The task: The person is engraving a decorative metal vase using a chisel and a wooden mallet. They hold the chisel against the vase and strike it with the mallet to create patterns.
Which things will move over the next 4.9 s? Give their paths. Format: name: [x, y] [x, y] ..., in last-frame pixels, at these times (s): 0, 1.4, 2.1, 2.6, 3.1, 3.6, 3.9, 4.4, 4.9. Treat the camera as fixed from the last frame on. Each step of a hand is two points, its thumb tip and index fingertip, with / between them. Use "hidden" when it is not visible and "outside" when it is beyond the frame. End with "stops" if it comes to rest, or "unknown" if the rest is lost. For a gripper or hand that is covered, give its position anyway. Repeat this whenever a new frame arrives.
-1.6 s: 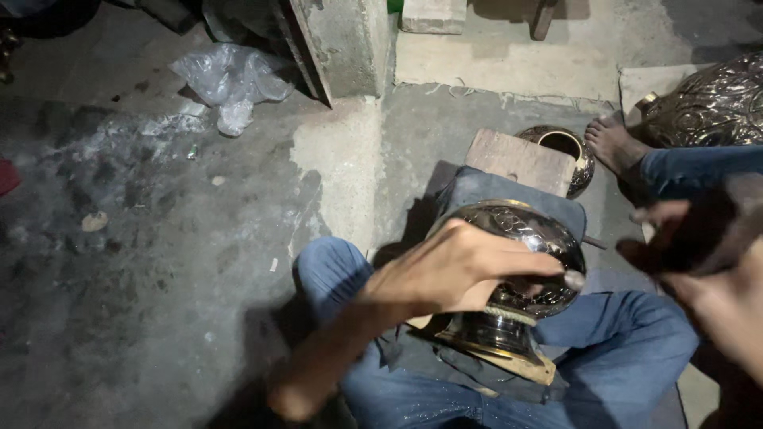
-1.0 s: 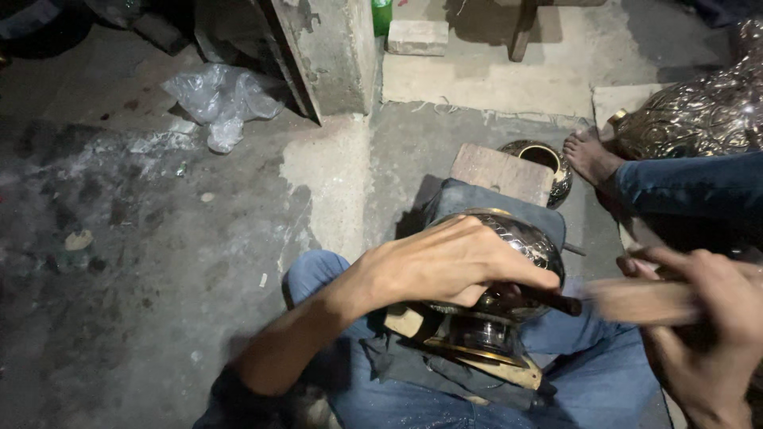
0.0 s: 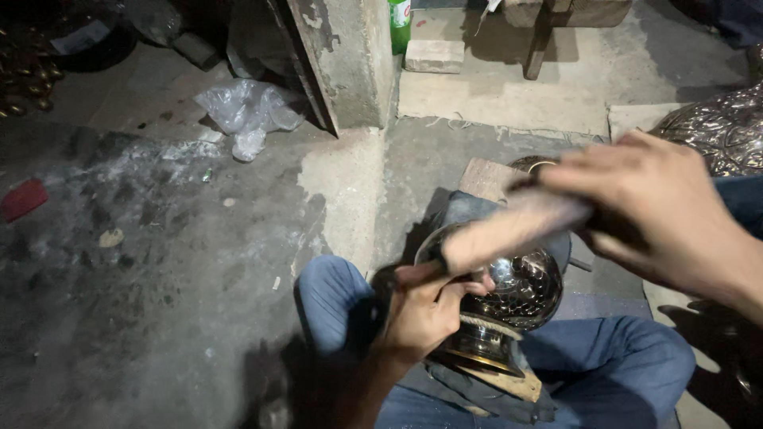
metal chisel with red band: [439, 274] [434, 266] [446, 273] [459, 267] [473, 260] [392, 257] [356, 256] [368, 289] [377, 364]
wooden stick mallet: [548, 214] [477, 147] [497, 174] [538, 202] [549, 192] [533, 228] [631, 211] [614, 336] [627, 377]
left hand: [463, 276]/[486, 269] [450, 266]/[451, 273] [459, 276]/[459, 276] [464, 268]/[480, 271] [454, 267]/[480, 267] [458, 283]/[455, 260] [373, 260]/[361, 254] [376, 291]/[366, 281] [386, 365]/[374, 365]
right hand: [581, 223]/[540, 168] [486, 142]/[434, 119] [499, 174]/[418, 180] [534, 207]/[471, 185] [574, 203]/[527, 146] [555, 200]/[486, 180] [603, 237]/[614, 203] [592, 344]/[628, 340] [596, 369]/[601, 363]

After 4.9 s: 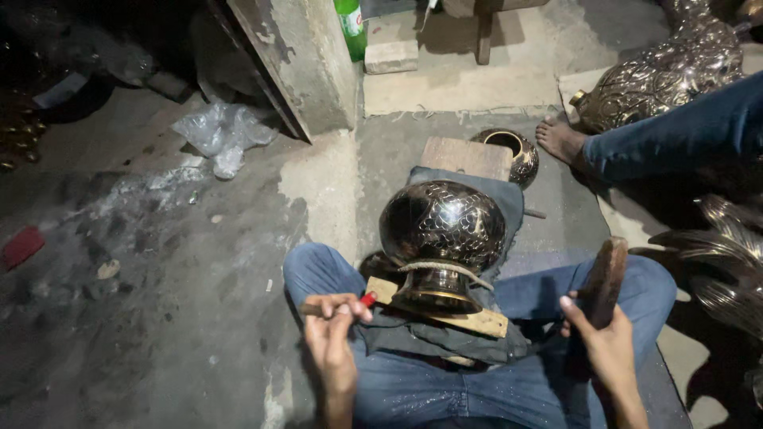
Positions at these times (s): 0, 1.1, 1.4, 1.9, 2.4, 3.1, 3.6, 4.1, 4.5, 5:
metal chisel with red band: [337, 307] [378, 314] [373, 312] [377, 310] [359, 313] [369, 307] [369, 313] [372, 303] [365, 331] [356, 326]
wooden stick mallet: [596, 305] [478, 309] [497, 301] [492, 295] [530, 296] [525, 296] [499, 322] [504, 314] [577, 295] [587, 299]
left hand: [347, 308]/[334, 309] [400, 309]/[392, 303] [396, 307]/[386, 297] [400, 306]/[389, 295] [387, 308]/[382, 295] [394, 306]/[385, 295] [387, 299]/[389, 294] [391, 302]/[383, 297] [373, 320]/[374, 317] [366, 314]/[365, 316]
right hand: [565, 301]/[571, 297] [488, 333]/[487, 292] [491, 326]/[495, 289] [490, 314]/[500, 289] [496, 314]/[511, 295] [497, 315]/[506, 297] [508, 338]/[490, 296] [502, 329]/[497, 288] [602, 326]/[563, 293] [551, 306]/[571, 303]

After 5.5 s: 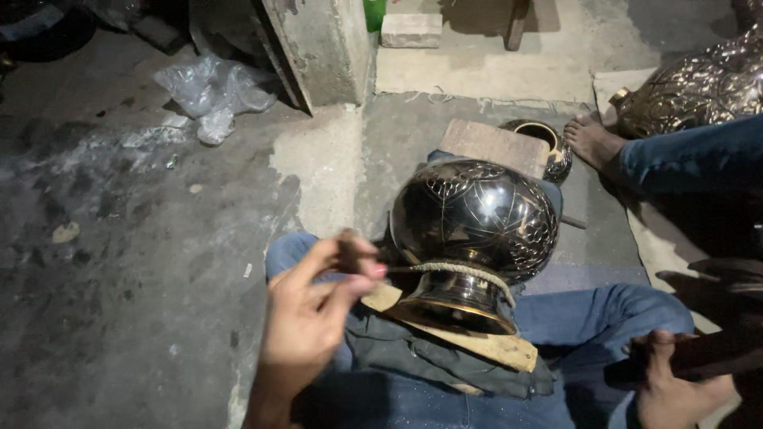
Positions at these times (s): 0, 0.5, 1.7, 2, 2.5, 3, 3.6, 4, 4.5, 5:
metal chisel with red band: [360, 254] [555, 261] [546, 268] [544, 267] [498, 262] hidden hidden hidden hidden hidden
wooden stick mallet: [697, 357] [643, 329] [734, 276] [671, 287] [664, 256] [596, 218] [538, 249] [614, 232] [620, 261] [596, 250]
left hand: [361, 268]/[365, 245] [508, 245]/[575, 247] [486, 248]/[554, 250] [488, 246]/[553, 248] [475, 264]/[499, 246] [475, 266]/[479, 246] [459, 257]/[471, 242] [460, 263]/[495, 246] [499, 267]/[516, 256] [483, 261]/[500, 248]
right hand: [655, 335]/[656, 351] [600, 339]/[609, 341] [681, 301]/[705, 264] [667, 289]/[699, 238] [629, 253]/[649, 169] [618, 250]/[606, 139] [613, 259]/[553, 174] [638, 227]/[608, 161] [657, 255]/[648, 181] [639, 250]/[643, 175]

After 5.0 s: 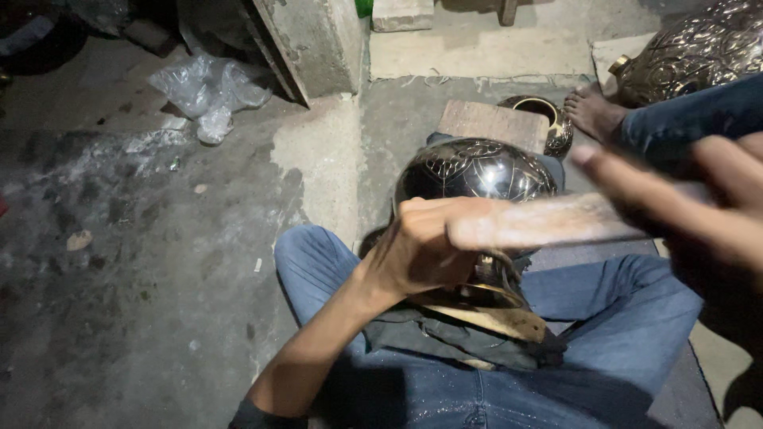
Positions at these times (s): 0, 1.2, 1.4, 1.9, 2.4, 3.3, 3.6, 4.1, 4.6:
metal chisel with red band: hidden [588, 273] [592, 265] [600, 264] [597, 270] [579, 260] [577, 260] [568, 185] [597, 250]
wooden stick mallet: [596, 218] [693, 314] [656, 276] [681, 293] [682, 276] [698, 261] [697, 255] [670, 307] [701, 300]
left hand: [485, 235]/[501, 220] [543, 238]/[608, 248] [558, 241]/[628, 251] [565, 235]/[630, 240] [551, 238]/[622, 251] [518, 224]/[588, 241] [511, 228]/[578, 242] [547, 214]/[588, 172] [537, 233]/[625, 230]
right hand: [639, 214]/[640, 139] [627, 297]/[668, 265] [619, 293]/[658, 262] [654, 287]/[674, 283] [666, 281]/[670, 255] [668, 274]/[668, 229] [651, 273]/[660, 235] [628, 316]/[662, 290] [652, 300]/[667, 282]

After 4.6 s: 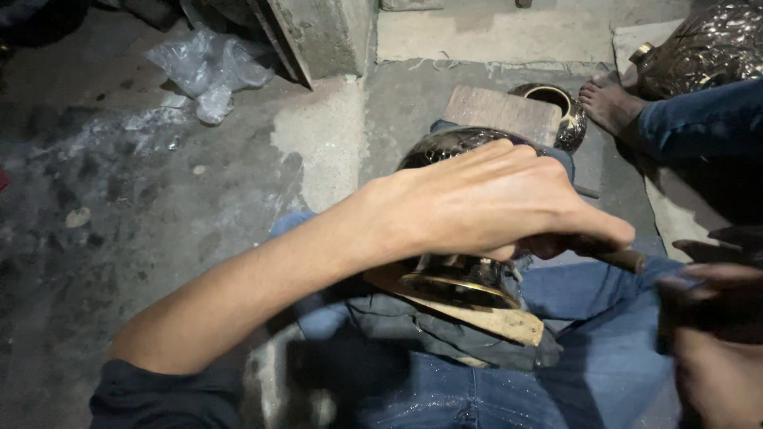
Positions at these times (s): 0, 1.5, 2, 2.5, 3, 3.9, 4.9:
metal chisel with red band: [602, 253] [476, 209] [508, 212] [541, 216] [571, 239] [558, 170] [541, 179]
wooden stick mallet: [709, 307] [711, 160] [609, 193] outside [694, 256] [665, 323] outside
left hand: [538, 231]/[634, 232] [495, 216]/[495, 195] [479, 236]/[498, 208] [511, 213]/[531, 198] [525, 215]/[595, 224] [527, 185]/[580, 157] [507, 195]/[545, 169]
right hand: [657, 305]/[674, 286] [686, 187]/[658, 103] [624, 171]/[604, 104] [668, 198]/[647, 114] [691, 281]/[704, 201] [615, 309]/[641, 310] [658, 192]/[672, 142]

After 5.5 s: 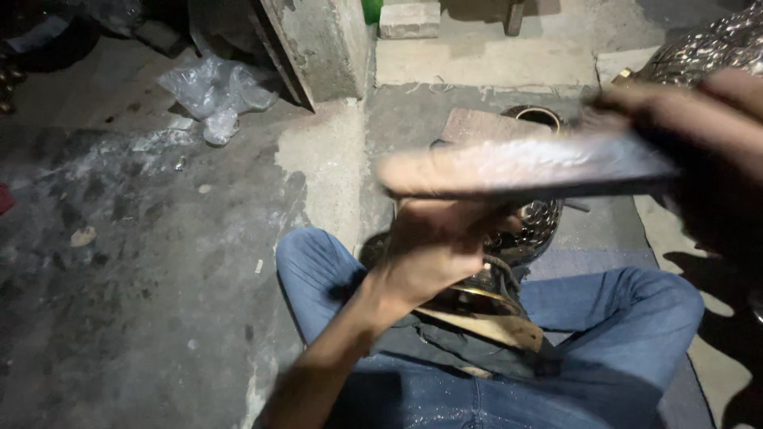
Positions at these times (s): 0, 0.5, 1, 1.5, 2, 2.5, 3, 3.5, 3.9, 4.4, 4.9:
metal chisel with red band: hidden hidden [551, 207] [561, 209] [606, 252] [583, 212] [478, 225] [472, 216] [468, 209] [567, 218] [540, 222]
wooden stick mallet: [566, 167] [543, 174] [710, 176] [722, 220] [715, 284] [680, 278] [666, 215] [526, 211] [650, 188] [729, 211] [638, 217]
left hand: [493, 229]/[513, 192] [470, 232]/[487, 221] [508, 209]/[548, 188] [511, 210]/[556, 189] [530, 240]/[627, 229] [544, 216]/[609, 211] [495, 231]/[499, 212] [467, 247]/[470, 226] [480, 230]/[492, 197] [529, 220]/[572, 206] [509, 225]/[571, 208]
right hand: [632, 161]/[601, 105] [618, 177]/[583, 126] [649, 243]/[646, 202] [654, 228]/[669, 192] [660, 267]/[692, 243] [605, 295]/[629, 285] [631, 275]/[648, 217] [585, 191]/[478, 177] [639, 225]/[628, 162] [654, 256]/[701, 222] [662, 250]/[686, 183]

